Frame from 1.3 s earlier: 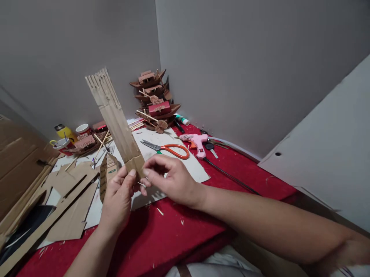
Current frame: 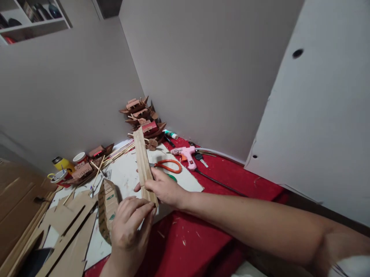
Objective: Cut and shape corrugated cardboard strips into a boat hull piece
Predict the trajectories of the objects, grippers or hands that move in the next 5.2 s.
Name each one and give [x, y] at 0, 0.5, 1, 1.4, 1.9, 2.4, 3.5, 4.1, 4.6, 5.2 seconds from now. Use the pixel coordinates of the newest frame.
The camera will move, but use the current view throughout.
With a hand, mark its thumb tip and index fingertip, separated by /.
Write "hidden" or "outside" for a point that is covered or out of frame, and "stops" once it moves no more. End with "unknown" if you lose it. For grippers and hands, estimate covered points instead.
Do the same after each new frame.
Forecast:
corrugated cardboard strip: [143, 167] [144, 169] [144, 166] [145, 166] [145, 165] [145, 166] [124, 156] [98, 189] [120, 196] [115, 196]
left hand: [148, 212]/[156, 207] [151, 213]/[159, 208] [152, 213]/[159, 209] [151, 213]/[159, 208] [152, 211]/[158, 208] [145, 208]/[145, 198] [141, 198]/[140, 213] [147, 199]/[145, 216] unknown
right hand: [144, 187]/[138, 179] [145, 189]/[140, 188] [143, 188]/[139, 184] [143, 188]/[139, 185] [143, 187]/[139, 184] [142, 188]/[139, 183] [138, 187]/[145, 195] [138, 191]/[137, 197] [131, 216]/[137, 200] [135, 216]/[131, 219]

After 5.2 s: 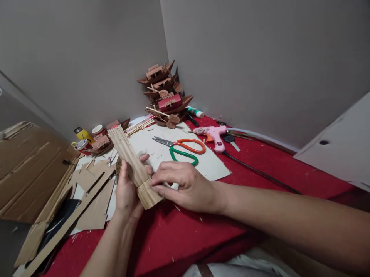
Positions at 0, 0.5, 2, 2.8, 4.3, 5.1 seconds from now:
corrugated cardboard strip: [134, 165] [133, 164] [132, 167] [131, 167] [129, 164] [125, 164]
left hand: [127, 158]/[147, 157] [126, 160]/[146, 159] [124, 163]/[144, 162] [123, 163]/[144, 162] [122, 166]/[143, 162] [119, 166]/[141, 160]
right hand: [155, 186]/[151, 188] [152, 208]/[154, 208] [152, 215]/[152, 213] [152, 214]/[152, 214] [154, 211]/[155, 216] [155, 211]/[154, 215]

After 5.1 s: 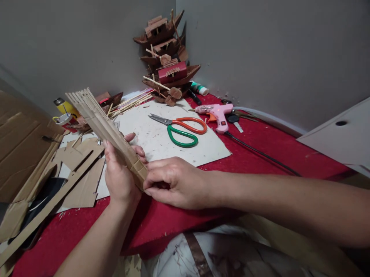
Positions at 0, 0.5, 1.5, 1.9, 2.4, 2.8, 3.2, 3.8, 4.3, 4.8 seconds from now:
corrugated cardboard strip: [114, 140] [112, 135] [115, 141] [137, 147] [149, 139] [158, 131] [163, 122] [147, 158] [156, 123] [121, 122]
left hand: [106, 141]/[133, 136] [108, 141]/[135, 136] [103, 139]/[133, 135] [130, 138]/[149, 144] [159, 143]/[164, 156] [166, 151]/[168, 158] [163, 151]/[165, 156] unknown
right hand: [149, 192]/[148, 195] [148, 192]/[146, 195] [148, 175]/[152, 181] [149, 141]/[153, 147] [150, 140]/[157, 149] [152, 140]/[156, 146] [153, 134]/[155, 138] [156, 147]/[153, 152] [149, 136]/[156, 142] [151, 172]/[146, 168]

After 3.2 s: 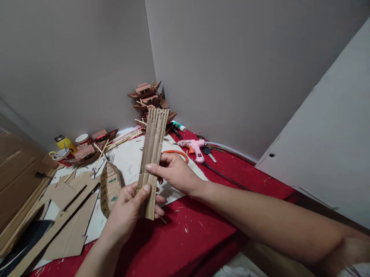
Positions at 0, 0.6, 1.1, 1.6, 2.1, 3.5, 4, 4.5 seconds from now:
corrugated cardboard strip: [152, 160] [140, 191] [147, 161] [119, 160] [124, 163] [126, 162] [126, 163] [110, 156]
right hand: [144, 170]/[146, 173] [147, 181]/[145, 185] [141, 172]/[147, 176] [143, 204]/[138, 201] [142, 204]/[146, 206] [144, 204]/[148, 208] [143, 202]/[145, 203] [144, 200]/[146, 202]

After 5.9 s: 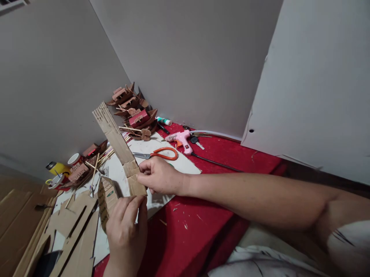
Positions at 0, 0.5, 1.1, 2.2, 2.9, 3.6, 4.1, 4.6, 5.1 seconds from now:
corrugated cardboard strip: [122, 151] [122, 150] [122, 149] [122, 149] [123, 149] [117, 161] [101, 167] [118, 177] [123, 170]
left hand: [143, 203]/[147, 199] [143, 200]/[147, 198] [143, 201]/[146, 198] [141, 200]/[145, 198] [145, 202]/[148, 197] [133, 191]/[131, 185] [129, 193]/[128, 203] [130, 197]/[134, 204] [139, 203]/[140, 216]
right hand: [139, 178]/[142, 183] [140, 180]/[143, 183] [140, 179]/[145, 183] [140, 178]/[146, 183] [141, 177]/[145, 183] [134, 184]/[141, 192] [134, 197]/[142, 202] [135, 196]/[144, 200] [129, 187]/[140, 190]

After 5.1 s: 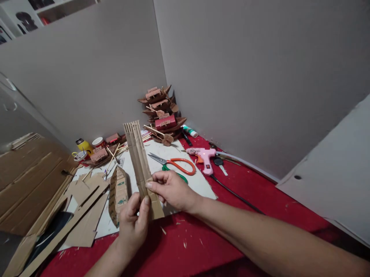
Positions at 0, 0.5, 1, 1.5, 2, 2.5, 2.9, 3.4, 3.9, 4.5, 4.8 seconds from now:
corrugated cardboard strip: [142, 168] [135, 171] [136, 171] [122, 171] [126, 173] [131, 172] [139, 173] [154, 175] [147, 179] [142, 182] [130, 175]
left hand: [148, 201]/[146, 214] [139, 187]/[143, 180] [150, 194]/[155, 191] [123, 181]/[136, 176] [128, 182]/[139, 180] [136, 184]/[146, 184] [140, 186]/[152, 185] [157, 194]/[164, 207] [114, 185]/[113, 186] [147, 185]/[156, 184] [135, 178]/[142, 174]
right hand: [145, 186]/[153, 192] [141, 187]/[149, 193] [142, 186]/[154, 195] [143, 214]/[136, 209] [145, 208]/[143, 208] [152, 209]/[155, 212] [156, 209]/[158, 211] [152, 188]/[158, 193] [146, 187]/[149, 193] [142, 196]/[149, 204] [145, 206]/[152, 210]

